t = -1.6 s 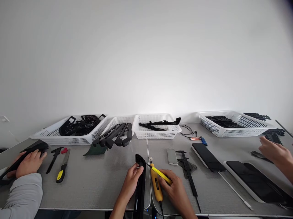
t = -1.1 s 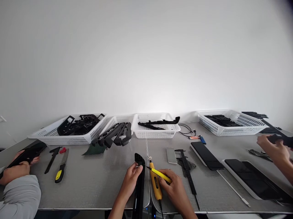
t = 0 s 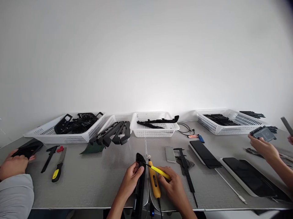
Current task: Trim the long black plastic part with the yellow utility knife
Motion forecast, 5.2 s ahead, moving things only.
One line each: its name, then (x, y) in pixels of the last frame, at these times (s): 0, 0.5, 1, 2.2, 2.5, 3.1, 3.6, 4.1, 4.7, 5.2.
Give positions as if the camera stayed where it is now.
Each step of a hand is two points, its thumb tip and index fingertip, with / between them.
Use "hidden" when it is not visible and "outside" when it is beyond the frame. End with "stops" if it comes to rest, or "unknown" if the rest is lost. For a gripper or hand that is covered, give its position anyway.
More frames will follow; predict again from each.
long black plastic part: (140, 192) (139, 193) (140, 194) (141, 197) stops
left hand: (144, 166)/(146, 165) (143, 165)/(145, 162) (143, 165)/(145, 162) (147, 170)/(150, 170) stops
right hand: (158, 174)/(154, 170) (160, 173)/(155, 168) (159, 173)/(154, 168) (160, 174)/(155, 171) (160, 174)/(155, 170) (159, 174)/(155, 169) (161, 176)/(156, 171) (162, 175)/(156, 172) (162, 176)/(156, 172) (164, 176)/(158, 172)

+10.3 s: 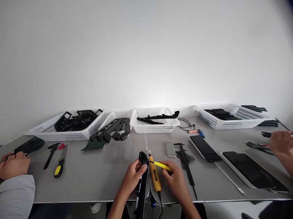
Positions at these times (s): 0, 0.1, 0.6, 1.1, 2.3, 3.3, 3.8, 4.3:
long black plastic part: (141, 192) (142, 191) (145, 188) (142, 188) (142, 187) (143, 184) (141, 185) (140, 184)
yellow utility knife: (161, 165) (161, 164) (162, 160) (163, 160) (163, 162) (164, 161) (165, 160) (164, 163)
left hand: (148, 164)/(149, 163) (148, 165)/(149, 160) (150, 172)/(147, 154) (146, 169)/(148, 157) (147, 167)/(147, 156) (147, 165)/(147, 156) (146, 164)/(147, 156) (145, 163)/(145, 155)
right hand: (163, 169)/(158, 164) (162, 167)/(158, 163) (163, 163)/(160, 159) (163, 163)/(162, 160) (164, 165)/(161, 163) (164, 163)/(163, 159) (166, 164)/(165, 159) (166, 167)/(163, 164)

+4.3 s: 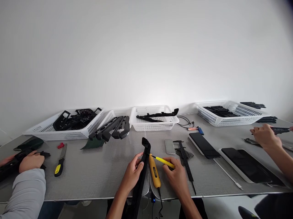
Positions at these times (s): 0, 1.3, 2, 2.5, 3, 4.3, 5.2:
right hand: (165, 164)/(163, 161) (161, 161)/(160, 158) (161, 164)/(158, 162) (164, 160)/(162, 156) (163, 163)/(161, 161) (160, 164)/(157, 162) (160, 165)/(157, 163)

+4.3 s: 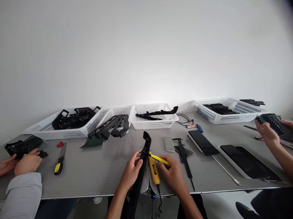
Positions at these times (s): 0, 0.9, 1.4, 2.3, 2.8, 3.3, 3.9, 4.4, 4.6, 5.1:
long black plastic part: (139, 178) (139, 178) (139, 178) (137, 176) (137, 176) (136, 176) (131, 180) (134, 178) stops
yellow utility knife: (158, 158) (158, 159) (158, 160) (158, 160) (157, 161) (155, 164) (156, 162) (156, 165) (156, 163) (157, 162)
left hand: (143, 158)/(144, 150) (143, 158)/(143, 150) (142, 158)/(142, 149) (136, 155)/(138, 148) (137, 154)/(138, 148) (136, 153)/(137, 148) (135, 160)/(136, 153) (136, 162)/(136, 154) stops
right hand: (159, 161)/(157, 159) (159, 162)/(156, 161) (160, 164)/(157, 163) (161, 164)/(157, 163) (160, 165)/(156, 163) (159, 168)/(155, 166) (158, 165)/(154, 163) (158, 168)/(155, 168) (158, 167)/(156, 167) (159, 166)/(156, 165)

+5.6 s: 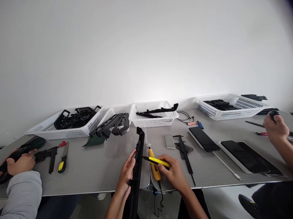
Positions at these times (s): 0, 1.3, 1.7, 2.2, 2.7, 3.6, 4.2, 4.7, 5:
long black plastic part: (136, 173) (140, 173) (134, 175) (135, 174) (134, 176) (138, 169) (140, 164) (145, 160) (145, 158)
yellow utility knife: (157, 161) (157, 161) (156, 162) (156, 162) (157, 161) (157, 158) (157, 156) (159, 154) (160, 154)
left hand: (134, 157)/(136, 150) (135, 157)/(135, 150) (134, 157)/(140, 153) (135, 158)/(139, 152) (135, 158)/(139, 152) (136, 157)/(137, 149) (137, 151)/(140, 150) (142, 157)/(142, 149) (140, 156)/(141, 149)
right hand: (158, 164)/(156, 164) (156, 164)/(155, 166) (156, 163)/(155, 166) (157, 164)/(155, 167) (157, 164)/(155, 166) (156, 161)/(153, 161) (156, 159)/(153, 157) (159, 156)/(156, 154) (161, 159)/(158, 156)

